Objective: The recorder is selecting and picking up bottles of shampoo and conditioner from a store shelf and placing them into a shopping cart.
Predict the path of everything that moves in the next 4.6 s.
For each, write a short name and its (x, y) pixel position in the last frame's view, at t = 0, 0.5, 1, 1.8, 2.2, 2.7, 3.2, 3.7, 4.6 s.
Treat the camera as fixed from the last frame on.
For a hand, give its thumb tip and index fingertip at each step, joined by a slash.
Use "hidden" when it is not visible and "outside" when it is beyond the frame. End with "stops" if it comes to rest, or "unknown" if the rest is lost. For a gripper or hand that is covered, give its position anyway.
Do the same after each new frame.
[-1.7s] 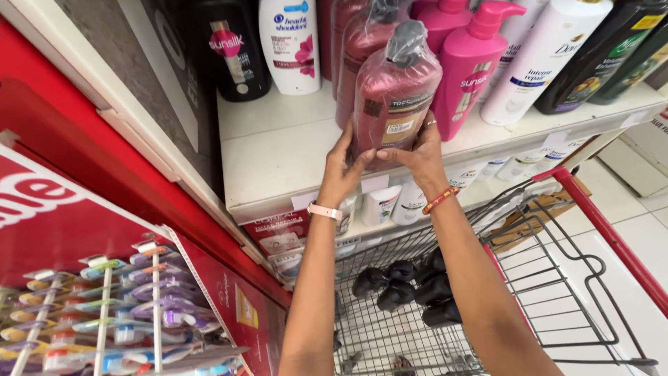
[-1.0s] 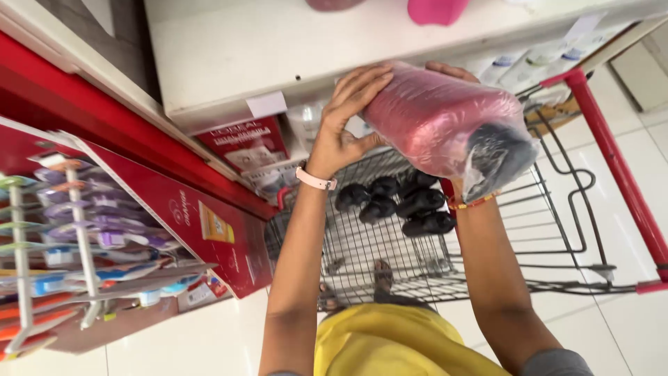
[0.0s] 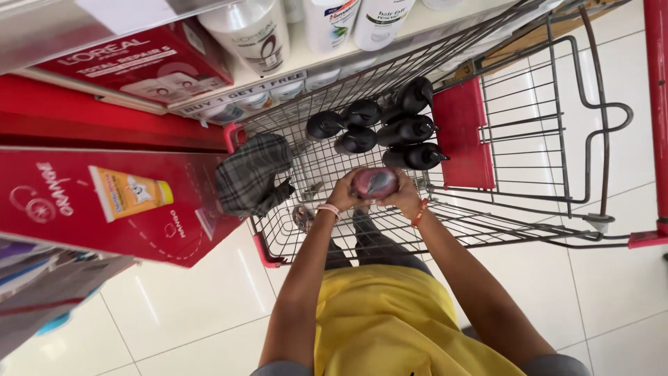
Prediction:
maroon plastic-wrapped TRESemme pump bottle: hidden hidden hidden hidden hidden hidden hidden (430, 49) (346, 195)
left hand: (370, 204)/(368, 167) (365, 194)/(366, 164) (355, 176)/(359, 159) outside outside outside outside (383, 142)/(319, 39) (345, 216)/(338, 180)
right hand: (377, 203)/(383, 169) (372, 191)/(376, 166) (369, 181)/(363, 168) outside outside outside outside (403, 130)/(422, 67) (349, 212)/(352, 180)

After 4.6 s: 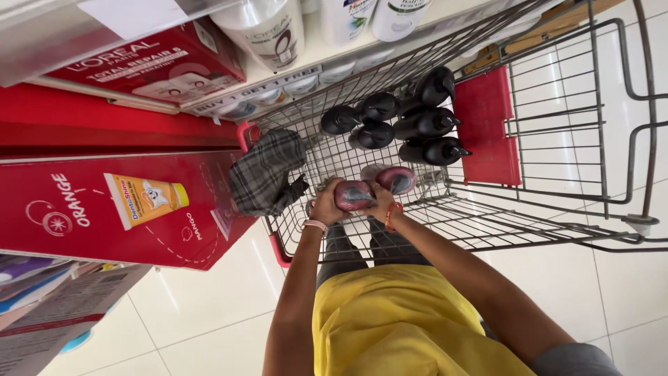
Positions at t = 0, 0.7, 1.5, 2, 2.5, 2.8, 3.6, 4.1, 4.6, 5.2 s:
maroon plastic-wrapped TRESemme pump bottle: (396, 181) (382, 190) (357, 219) (352, 245) stops
maroon plastic-wrapped TRESemme pump bottle: (354, 195) (354, 202) (314, 218) (300, 262) stops
maroon plastic-wrapped TRESemme pump bottle: hidden hidden hidden hidden hidden hidden hidden hidden outside (336, 187)
left hand: (353, 217)/(346, 180) (372, 214)/(366, 182) (333, 225)/(341, 204) (353, 227)/(351, 209) (316, 133)/(311, 85) outside outside outside outside (364, 194)/(333, 98)
right hand: (358, 213)/(361, 180) (394, 200)/(382, 171) (376, 225)/(364, 195) (356, 229)/(352, 199) (335, 119)/(325, 86) outside outside outside outside (380, 198)/(380, 123)

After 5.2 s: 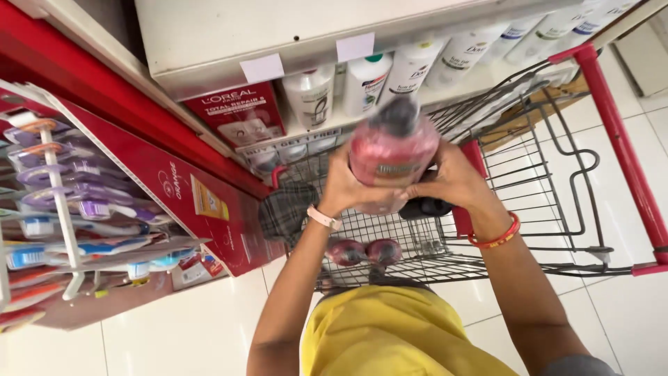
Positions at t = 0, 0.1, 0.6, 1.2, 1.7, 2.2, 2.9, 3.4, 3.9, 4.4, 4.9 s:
maroon plastic-wrapped TRESemme pump bottle: (391, 155) (390, 176) (360, 221) (340, 226) stops
pink Sunsilk pump bottle: outside outside outside outside outside outside outside outside outside (503, 31) (428, 201)
pink Sunsilk pump bottle: outside outside outside outside outside outside outside outside outside outside (446, 170)
left hand: (395, 190)/(373, 127) (393, 209)/(375, 151) (357, 236)/(355, 208) (343, 236)/(342, 210) (344, 202)/(346, 197) (421, 23)/outside outside outside (446, 0)/outside (469, 101)/(449, 44) (421, 231)/(409, 195)
right hand: (405, 196)/(404, 145) (403, 206)/(403, 154) (358, 238)/(361, 207) (338, 239)/(341, 211) (364, 201)/(367, 184) (466, 0)/outside outside outside outside (492, 6)/outside (431, 199)/(436, 175)

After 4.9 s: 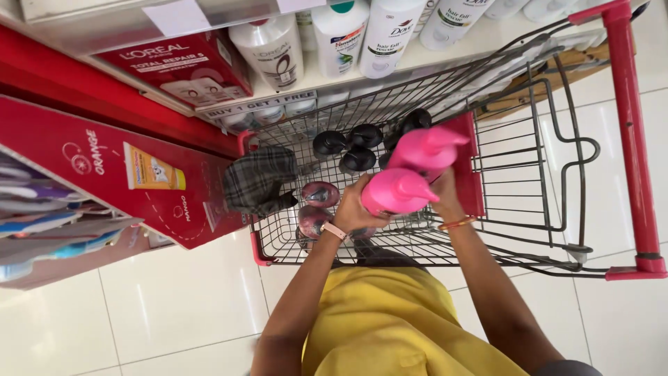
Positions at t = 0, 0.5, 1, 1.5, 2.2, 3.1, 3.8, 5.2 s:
pink Sunsilk pump bottle: (397, 192) (371, 174) (369, 172) (367, 174) (353, 181) stops
pink Sunsilk pump bottle: (426, 153) (402, 169) (395, 168) (387, 170) (383, 177) stops
pink Sunsilk pump bottle: hidden hidden hidden hidden hidden hidden outside (425, 187)
left hand: (390, 222)/(381, 179) (376, 202)/(362, 174) (371, 191)/(360, 167) (367, 193)/(358, 169) (369, 178)/(371, 160) outside outside (393, 183)/(411, 180)
right hand: (409, 182)/(419, 154) (384, 197)/(395, 172) (378, 190)/(392, 171) (377, 185)/(394, 172) (375, 168)/(381, 152) outside outside (450, 169)/(421, 177)

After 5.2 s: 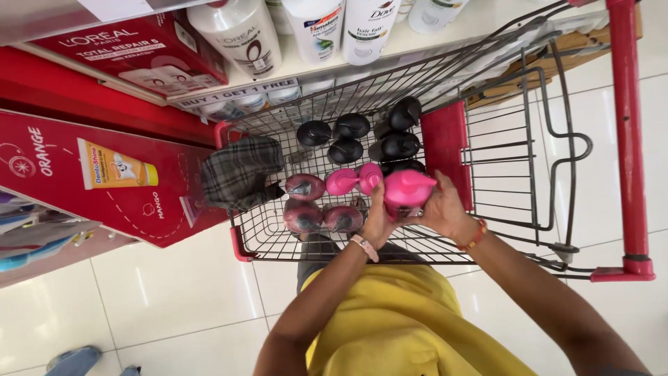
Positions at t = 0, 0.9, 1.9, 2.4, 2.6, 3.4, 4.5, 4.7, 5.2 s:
pink Sunsilk pump bottle: (341, 182) (341, 182) (335, 185) (374, 195) (381, 191) (376, 195) stops
pink Sunsilk pump bottle: (369, 178) (369, 178) (358, 183) (380, 210) (386, 210) (376, 227) stops
pink Sunsilk pump bottle: (408, 190) (410, 204) stops
left hand: (376, 183)/(396, 180) (400, 200)/(403, 198) (346, 196)/(348, 189) (369, 200)/(375, 185) (378, 203)/(379, 184) (375, 208)/(385, 180) outside outside outside
right hand: (436, 171)/(406, 177) (409, 204)/(413, 192) (367, 199)/(362, 187) (391, 219)/(388, 219) (394, 227)/(397, 227) (385, 223)/(376, 215) outside outside outside

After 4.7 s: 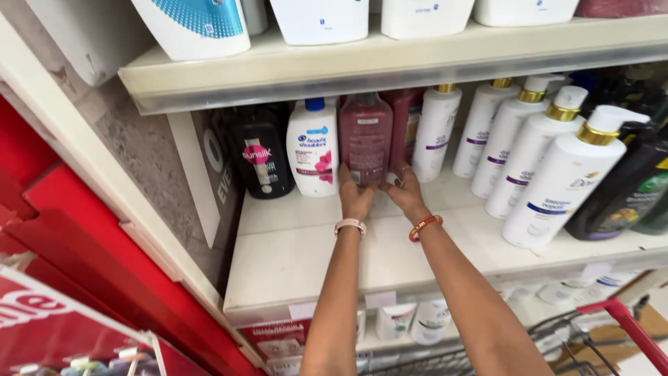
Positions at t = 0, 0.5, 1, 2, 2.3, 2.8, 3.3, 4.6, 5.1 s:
maroon plastic-wrapped TRESemme pump bottle: (365, 138) (367, 147) (372, 156) (390, 225) (414, 253) outside outside outside outside
left hand: (373, 181)/(342, 162) (372, 187)/(343, 166) (396, 178)/(370, 156) (385, 257)/(388, 233) (414, 284)/(391, 249) outside outside outside outside
right hand: (378, 183)/(399, 160) (377, 186)/(388, 164) (391, 187)/(395, 180) (396, 248)/(401, 218) (428, 284)/(425, 249) outside outside outside outside

